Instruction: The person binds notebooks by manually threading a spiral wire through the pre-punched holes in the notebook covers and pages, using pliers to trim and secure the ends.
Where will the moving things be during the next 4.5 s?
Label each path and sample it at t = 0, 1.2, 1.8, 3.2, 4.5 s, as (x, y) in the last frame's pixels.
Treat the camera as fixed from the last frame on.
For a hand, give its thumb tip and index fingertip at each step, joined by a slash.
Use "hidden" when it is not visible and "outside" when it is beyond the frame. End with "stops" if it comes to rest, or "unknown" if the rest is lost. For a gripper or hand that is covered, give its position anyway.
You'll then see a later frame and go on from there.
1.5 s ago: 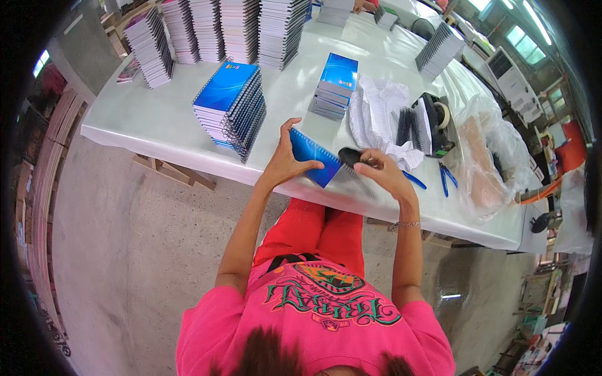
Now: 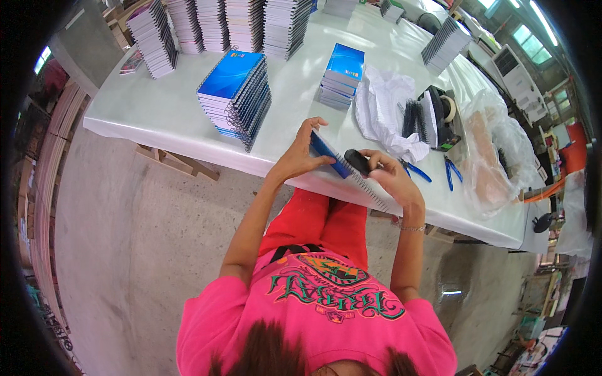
blue notebook: (329, 154) (329, 154) (330, 154) (326, 155) (324, 139)
black rounded pad: (358, 162) (347, 149) (352, 151) (370, 119) (370, 119)
black spiral wire: (356, 175) (352, 173) (348, 169) (335, 154) (327, 128)
left hand: (333, 163)/(323, 121) (332, 163)/(323, 120) (329, 156)/(323, 129) (323, 149)/(319, 113) (313, 139)/(311, 123)
right hand: (367, 174)/(370, 169) (350, 163)/(356, 160) (347, 159)/(355, 133) (335, 140)/(332, 134) (373, 131)/(377, 122)

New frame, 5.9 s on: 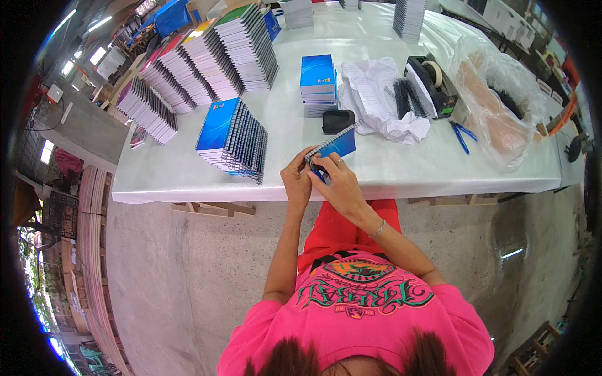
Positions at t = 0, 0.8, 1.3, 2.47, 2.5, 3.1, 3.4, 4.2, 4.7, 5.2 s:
blue notebook: (335, 148) (237, 108) (213, 127) stops
blue notebook: (317, 70) (317, 70) (317, 70) (317, 70) (317, 70) (317, 70) (317, 70) (332, 119) (326, 157) (329, 153)
blue-handled pliers: (319, 170) (413, 147) (411, 145) (412, 146) (412, 146) (412, 144) (411, 149) stops
black spiral wire: (330, 141) (214, 98) (193, 125) (200, 125) stops
left hand: (313, 159)/(314, 147) (210, 117)/(205, 115) (191, 136)/(188, 138) (196, 135)/(197, 138) (196, 135)/(196, 138) (201, 133)/(201, 136) (191, 149)/(185, 150) (317, 128)/(311, 114) (342, 163)/(325, 149) (352, 154)/(331, 144)
right hand: (313, 175)/(318, 161) (400, 146)/(403, 138) (401, 146)/(404, 138) (401, 146)/(405, 138) (401, 146)/(405, 139) (410, 137)/(413, 132) (343, 84)/(349, 76) (368, 97)/(369, 87) (396, 90)/(392, 83) (365, 149)/(361, 141)

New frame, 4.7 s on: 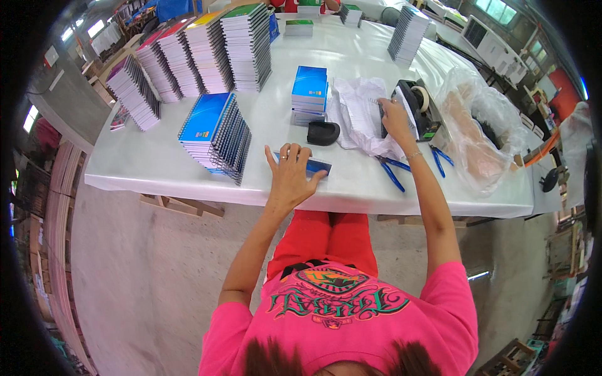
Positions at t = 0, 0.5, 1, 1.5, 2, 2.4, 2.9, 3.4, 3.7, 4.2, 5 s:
black rounded pad: (323, 133) (323, 133) (323, 133) (323, 133) (323, 133) (322, 133) (328, 157) (347, 174) (347, 173) (338, 171) (322, 166)
black spiral wire: hidden (356, 159) (355, 163) (348, 154) (350, 153) (345, 166) (349, 182) (350, 190) (344, 186) (337, 184) (332, 182)
left hand: (322, 173)/(307, 158) (333, 166)/(314, 153) (332, 165)/(315, 153) (323, 158)/(314, 148) (311, 153)/(293, 140) (302, 163)/(285, 150) (309, 174)/(287, 157) (317, 178)/(293, 155) (318, 180)/(295, 156) (322, 181)/(290, 138) (323, 184)/(296, 141)
right hand: (383, 109)/(379, 102) (347, 162)/(344, 154) (341, 165)/(340, 156) (339, 156)/(342, 154) (334, 153)/(336, 151) (324, 147)/(330, 131) (338, 160)/(341, 162) (375, 175)/(361, 173) (354, 177)/(359, 173) (346, 179)/(349, 176) (336, 183)/(340, 174)

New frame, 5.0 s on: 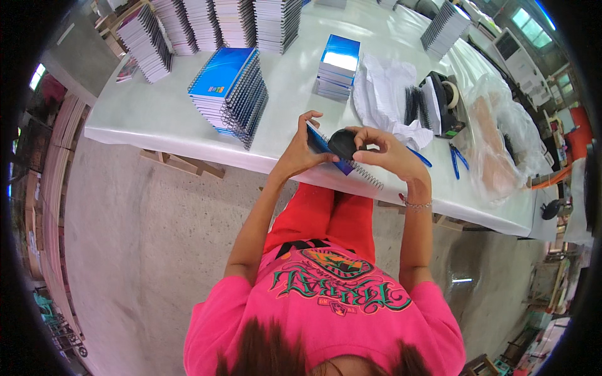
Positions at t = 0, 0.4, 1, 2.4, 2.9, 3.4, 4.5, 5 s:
blue notebook: (328, 150) (330, 154) (345, 148) (349, 153) (351, 156) (275, 69) (231, 77) (222, 72)
black rounded pad: (344, 145) (344, 141) (355, 138) stops
blue-handled pliers: (417, 157) (417, 157) (415, 158) (330, 172) (341, 190) (412, 163) (417, 163) (417, 163)
black spiral wire: (351, 164) (340, 158) (351, 140) (353, 142) (352, 145) (278, 42) (248, 77) (245, 76)
left hand: (338, 163)/(316, 114) (337, 165)/(317, 116) (338, 145)/(323, 123) (317, 154)/(330, 141) (326, 158)/(333, 146) (242, 68)/(246, 54) (255, 49)/(269, 54) (270, 50)/(290, 36)
right hand: (356, 165)/(361, 157) (355, 162)/(362, 156) (388, 145)/(401, 134) (322, 182)/(337, 161) (350, 179)/(332, 183) (406, 164)/(410, 152) (378, 106)/(377, 99) (349, 60)/(358, 61)

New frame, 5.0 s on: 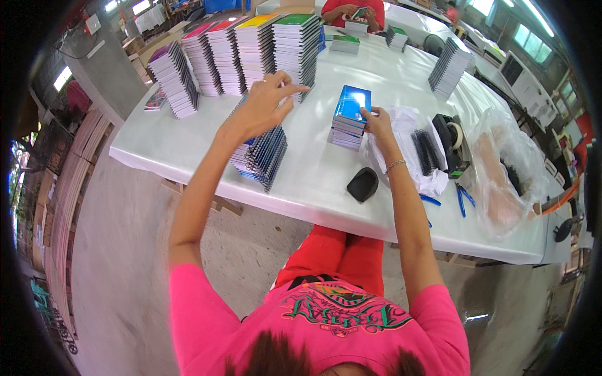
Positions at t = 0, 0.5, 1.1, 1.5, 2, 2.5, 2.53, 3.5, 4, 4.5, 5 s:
blue notebook: (354, 103) (340, 143) (318, 185) (320, 189) (331, 188) (336, 190) (335, 190) (335, 188) (337, 188) (329, 191) (312, 191)
black rounded pad: (363, 184) (363, 184) (363, 184) (363, 184) (357, 172) (357, 168) (357, 168) (357, 168) (357, 168) (357, 168) (370, 181)
black spiral wire: hidden hidden hidden (407, 155) (385, 175) (383, 189) (381, 189) (377, 194) (378, 190) (370, 192) (362, 213)
left hand: (287, 102)/(305, 89) (329, 143)/(327, 137) (344, 191)/(325, 175) (344, 190)/(323, 183) (357, 193)/(339, 184) (359, 195)/(345, 186) (359, 195)/(344, 186) (360, 194)/(344, 183) (344, 188)/(341, 176) (333, 191)/(322, 176) (315, 197)/(305, 182)
right hand: (359, 107)/(368, 107) (375, 138)/(368, 137) (425, 143)/(427, 139) (409, 163)/(403, 158) (381, 175)/(373, 173) (376, 191)/(372, 179) (375, 192)/(371, 180) (368, 194)/(368, 191) (364, 187)/(365, 184) (361, 186)/(361, 181) (377, 190)/(376, 188)

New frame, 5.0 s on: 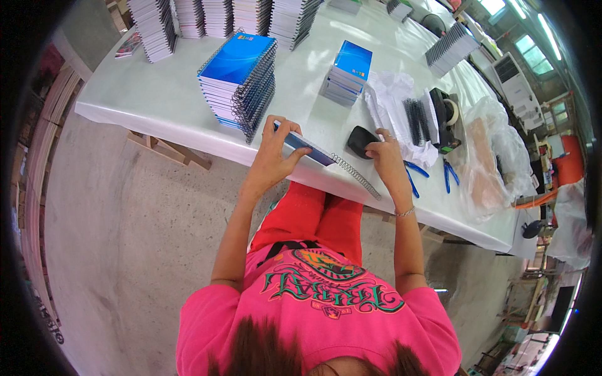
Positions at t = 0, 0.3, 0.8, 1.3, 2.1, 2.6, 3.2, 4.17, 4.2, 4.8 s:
blue notebook: (306, 145) (309, 145) (315, 150) (322, 152) (324, 151) (325, 152) (327, 154) (332, 156) (332, 155) (336, 145)
black rounded pad: (362, 142) (363, 144) (372, 149) (357, 158) (352, 151) (352, 150) (344, 134) (341, 137) (341, 137) (357, 128)
black spiral wire: (356, 175) (358, 179) (355, 180) (356, 176) (351, 173) (348, 167) (344, 162) (345, 154) (345, 154) (343, 137)
left hand: (305, 152)/(296, 134) (309, 153)/(301, 132) (325, 160)/(311, 130) (329, 161)/(317, 128) (330, 163)/(315, 115) (330, 164)/(318, 119) (330, 160)/(320, 119) (327, 155)/(324, 121) (327, 154)/(323, 122) (327, 144)/(320, 133)
right hand: (368, 153)/(367, 150) (354, 158)/(366, 153) (392, 154)/(383, 152) (364, 164)/(367, 160) (362, 164)/(363, 159) (358, 160)/(360, 155) (347, 143)/(350, 140) (347, 145)/(346, 141) (348, 144)/(347, 141) (395, 154)/(414, 146)

